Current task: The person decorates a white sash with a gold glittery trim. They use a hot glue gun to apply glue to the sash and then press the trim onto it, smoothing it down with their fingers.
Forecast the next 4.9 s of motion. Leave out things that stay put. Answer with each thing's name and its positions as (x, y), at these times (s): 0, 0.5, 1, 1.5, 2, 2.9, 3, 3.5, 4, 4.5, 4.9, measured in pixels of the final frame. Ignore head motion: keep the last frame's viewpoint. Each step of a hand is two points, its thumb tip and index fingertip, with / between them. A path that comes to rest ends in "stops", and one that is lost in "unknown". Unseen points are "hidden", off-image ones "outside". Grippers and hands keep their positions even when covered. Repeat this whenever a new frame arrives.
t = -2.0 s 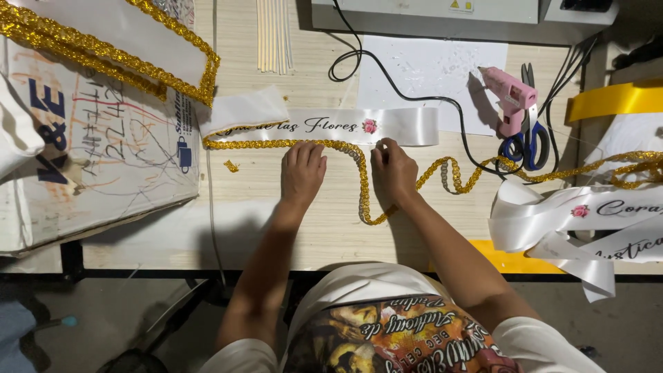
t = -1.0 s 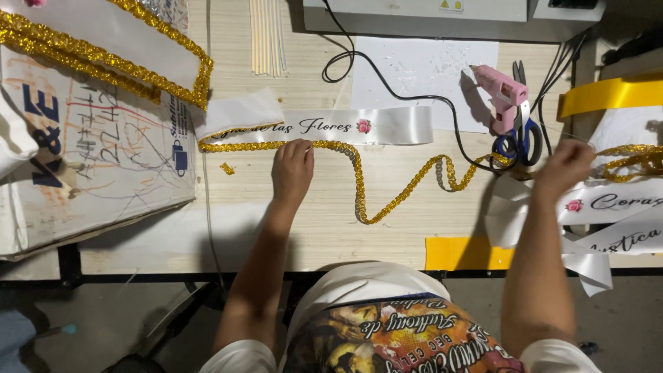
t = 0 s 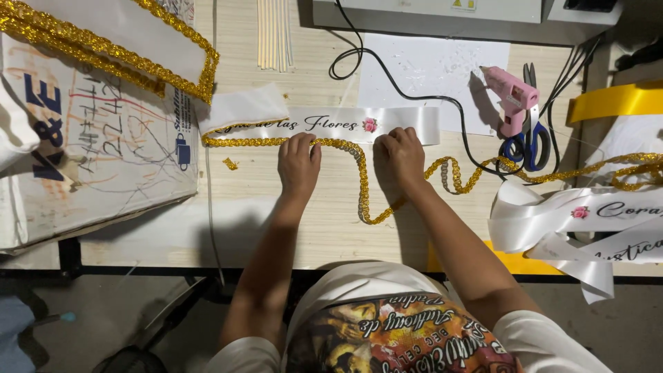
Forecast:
gold glittery trim: (362, 170) (363, 170) (364, 170) (364, 171) (364, 171) (366, 171) (367, 170) (366, 148) (374, 141) stops
left hand: (318, 143)/(312, 136) (319, 143)/(313, 136) (319, 144)/(314, 136) (319, 144)/(314, 136) (320, 143)/(315, 135) (312, 140)/(308, 137) (322, 147)/(320, 139) (328, 151)/(332, 136) (330, 150)/(334, 136) (331, 148)/(333, 133) (348, 157)/(345, 135)
right hand: (385, 144)/(382, 137) (387, 144)/(390, 137) (393, 149)/(390, 139) (384, 144)/(385, 137) (424, 137)/(426, 134) (446, 167)/(440, 172) (408, 161)/(402, 163) (367, 158)/(375, 145) (381, 140)/(390, 131) (387, 136)/(391, 125) (392, 136)/(393, 122)

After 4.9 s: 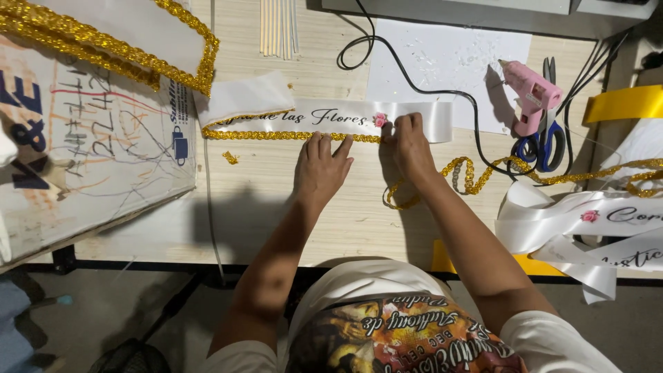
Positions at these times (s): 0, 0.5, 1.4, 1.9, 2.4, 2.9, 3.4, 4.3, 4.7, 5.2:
left hand: (351, 158)/(349, 135) (349, 160)/(349, 136) (342, 155)/(343, 136) (339, 157)/(344, 137) (340, 157)/(343, 138) (336, 157)/(339, 137) (335, 159)/(341, 139) (307, 145)/(303, 146) (349, 164)/(344, 155) (347, 166)/(347, 156)
right hand: (398, 136)/(399, 122) (406, 143)/(407, 133) (382, 160)/(380, 149) (395, 164)/(393, 150) (396, 159)/(397, 148) (427, 153)/(434, 147) (422, 127)/(423, 129) (450, 124)/(444, 136) (379, 171)/(381, 168) (361, 169)/(362, 157)

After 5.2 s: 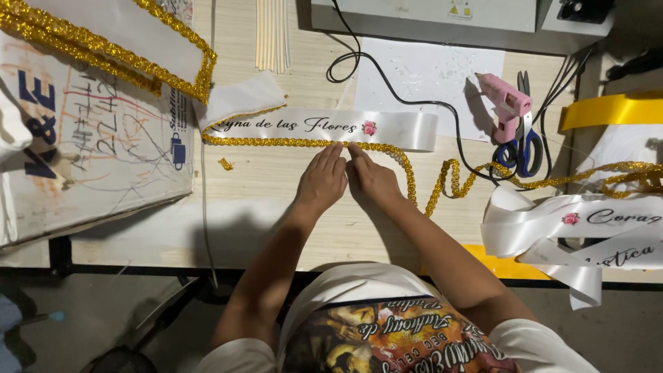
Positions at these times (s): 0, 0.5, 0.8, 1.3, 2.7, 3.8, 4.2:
white "Reyna de las Flores" sash: (320, 126) (323, 123) (319, 120) (307, 125) (313, 126) (320, 125) (320, 125)
gold glittery trim: (372, 147) (373, 146) (373, 147) (360, 158) (363, 154) (367, 149) (367, 149)
left hand: (342, 168)/(341, 159) (336, 145)/(332, 135) (342, 151)/(343, 141) (337, 144)/(333, 136) (273, 141)/(266, 140) (420, 162)/(422, 137) (449, 164)/(443, 134)
right hand: (355, 172)/(356, 160) (382, 161)/(381, 162) (404, 167)/(411, 171) (382, 169)/(384, 166) (407, 152)/(408, 145) (429, 140)/(422, 143) (440, 125)/(436, 135)

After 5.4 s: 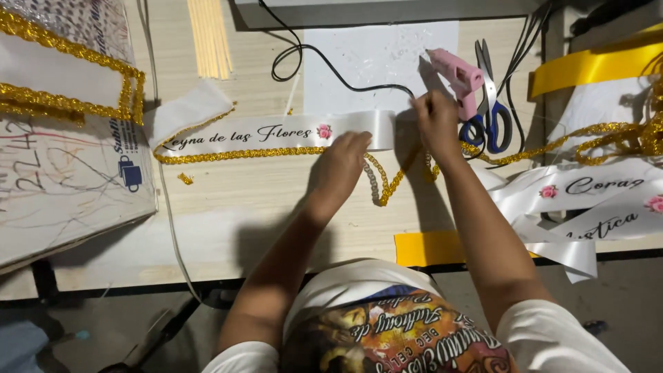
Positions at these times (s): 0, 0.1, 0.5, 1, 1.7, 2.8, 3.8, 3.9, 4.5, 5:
gold glittery trim: (370, 161) (372, 164) (341, 169) (355, 152) (355, 152) (344, 179) (350, 175) (350, 166) stops
pink hot glue gun: (460, 78) (460, 78) (460, 78) (460, 78) (460, 78) (483, 51) (394, 116) (394, 122) (385, 125) (386, 105)
left hand: (363, 152)/(367, 139) (357, 159)/(371, 140) (335, 155)/(341, 141) (445, 140)/(455, 122) (445, 116)/(441, 120) (328, 140)/(332, 142) (340, 140)/(337, 140) stops
right hand: (418, 100)/(426, 112) (414, 123)/(416, 124) (431, 137)/(440, 145) (508, 123)/(493, 116) (457, 138)/(461, 114) (468, 59)/(471, 59) (396, 126)/(390, 129) (398, 130)/(393, 129) (391, 134)/(391, 130) (389, 110)/(379, 117)

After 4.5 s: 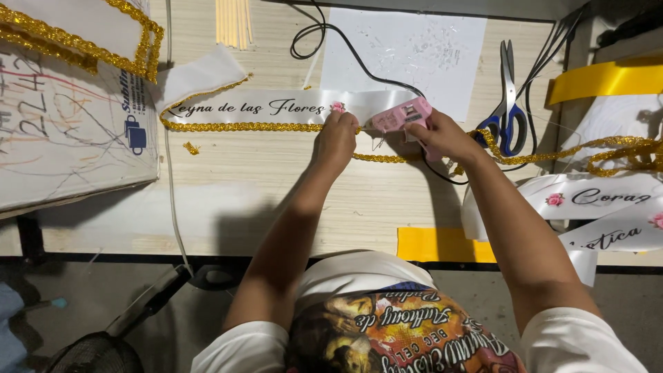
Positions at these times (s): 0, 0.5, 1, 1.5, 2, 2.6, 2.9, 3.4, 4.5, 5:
gold glittery trim: (366, 157) (365, 158) (364, 156) (364, 159) (363, 162) (369, 162) (370, 161) (357, 173) stops
pink hot glue gun: (405, 117) (408, 96) (390, 93) (395, 99) (395, 101) (620, 86) (491, 95) (407, 124) (397, 119) (393, 118)
right hand: (410, 126)/(409, 123) (411, 102)/(399, 108) (392, 97)/(381, 98) (396, 104)/(383, 110) (395, 106)/(384, 114) (636, 82)/(628, 72) (472, 112)/(468, 92) (410, 141)/(406, 126) (399, 133)/(401, 125) (396, 131)/(398, 122)

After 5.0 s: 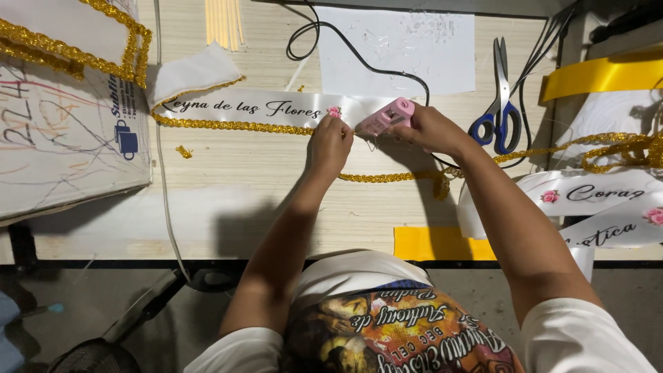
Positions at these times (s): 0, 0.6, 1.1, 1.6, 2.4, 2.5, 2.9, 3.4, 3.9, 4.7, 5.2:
pink hot glue gun: (390, 117) (400, 118) (417, 118) (434, 118) (469, 110) (503, 95) (487, 69) (493, 72) stops
left hand: (351, 131)/(344, 133) (351, 130)/(345, 133) (351, 129)/(345, 132) (351, 130)/(345, 132) (349, 129)/(344, 132) (347, 128)/(341, 130) (348, 129)/(342, 130) (348, 128)/(343, 130) (347, 129)/(341, 131) (339, 127)/(342, 121) (338, 133)/(339, 121)
right hand: (393, 131)/(395, 121) (404, 131)/(406, 123) (420, 130)/(420, 121) (436, 131)/(436, 121) (469, 125)/(466, 115) (496, 106)/(496, 92) (470, 89)/(489, 71) (390, 142)/(405, 140) (407, 129)/(411, 127) (375, 166)/(370, 171) (351, 172)/(366, 156)

